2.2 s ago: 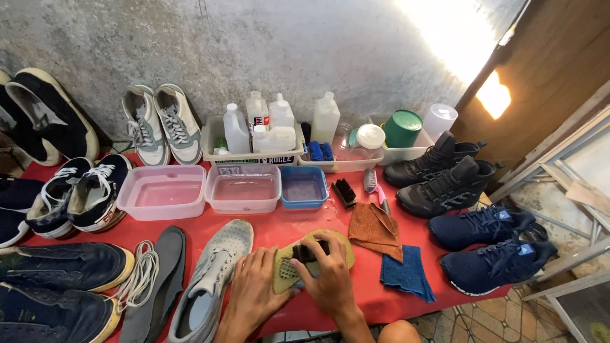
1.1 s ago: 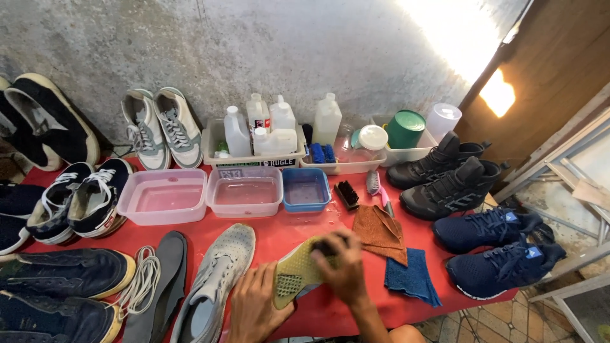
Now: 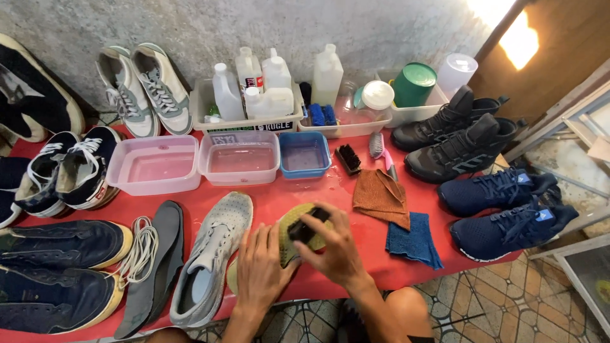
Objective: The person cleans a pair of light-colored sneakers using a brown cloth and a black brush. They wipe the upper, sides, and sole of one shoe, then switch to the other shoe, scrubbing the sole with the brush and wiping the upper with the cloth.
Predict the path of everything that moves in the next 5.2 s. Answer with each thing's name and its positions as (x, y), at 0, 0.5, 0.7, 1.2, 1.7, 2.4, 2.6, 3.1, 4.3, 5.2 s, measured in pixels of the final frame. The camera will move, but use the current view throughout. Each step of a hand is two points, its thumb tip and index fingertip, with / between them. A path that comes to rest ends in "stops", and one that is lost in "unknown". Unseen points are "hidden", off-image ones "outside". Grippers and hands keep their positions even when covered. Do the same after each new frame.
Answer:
black scrubbing brush: (308, 225) (309, 224) (332, 209) (317, 215) (314, 216) (304, 220) (322, 204) (311, 213) (304, 223) (325, 209)
left hand: (303, 260)/(275, 223) (294, 258)/(276, 220) (295, 264)/(277, 223) (297, 264)/(277, 226) (298, 263)/(277, 226) (296, 264)/(276, 225) (295, 265)/(277, 226) (297, 264)/(276, 227) (297, 259)/(275, 223) (290, 257)/(271, 219)
right hand: (299, 239)/(305, 213) (300, 240)/(305, 215) (319, 216)/(328, 202) (306, 224)/(316, 205) (300, 226)/(310, 207) (292, 229)/(302, 209) (307, 213)/(318, 197) (296, 225)/(307, 204) (294, 234)/(301, 213) (311, 218)/(317, 204)

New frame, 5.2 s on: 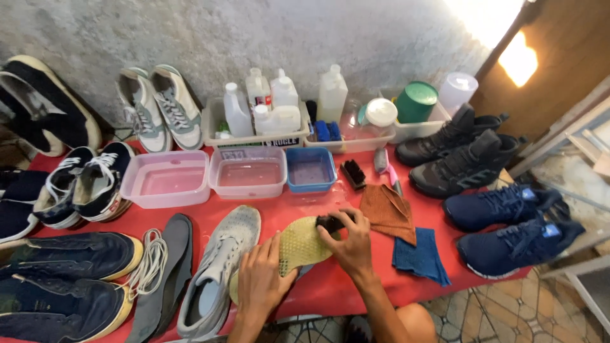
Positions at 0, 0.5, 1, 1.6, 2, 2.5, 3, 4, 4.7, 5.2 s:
black scrubbing brush: (332, 222) (322, 232) (314, 247) (335, 227) (332, 230) (317, 244) (326, 241) (323, 248) (342, 239) (332, 249)
right hand: (318, 230)/(324, 217) (311, 244)/(316, 228) (306, 260)/(308, 239) (322, 241)/(327, 225) (318, 244)/(324, 227) (311, 257)/(313, 237) (314, 257)/(318, 237) (314, 259)/(318, 239) (327, 252)/(336, 237) (324, 261)/(329, 244)

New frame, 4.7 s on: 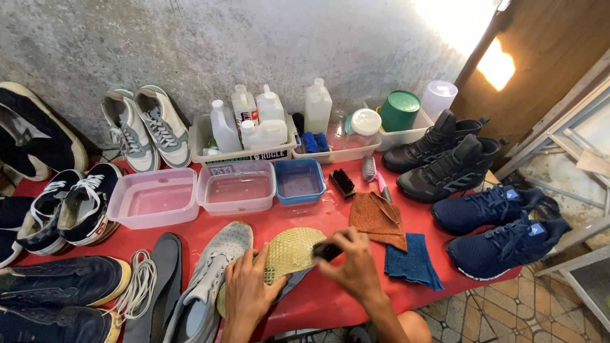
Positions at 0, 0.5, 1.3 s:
black scrubbing brush: (329, 250) (319, 260) (322, 248)

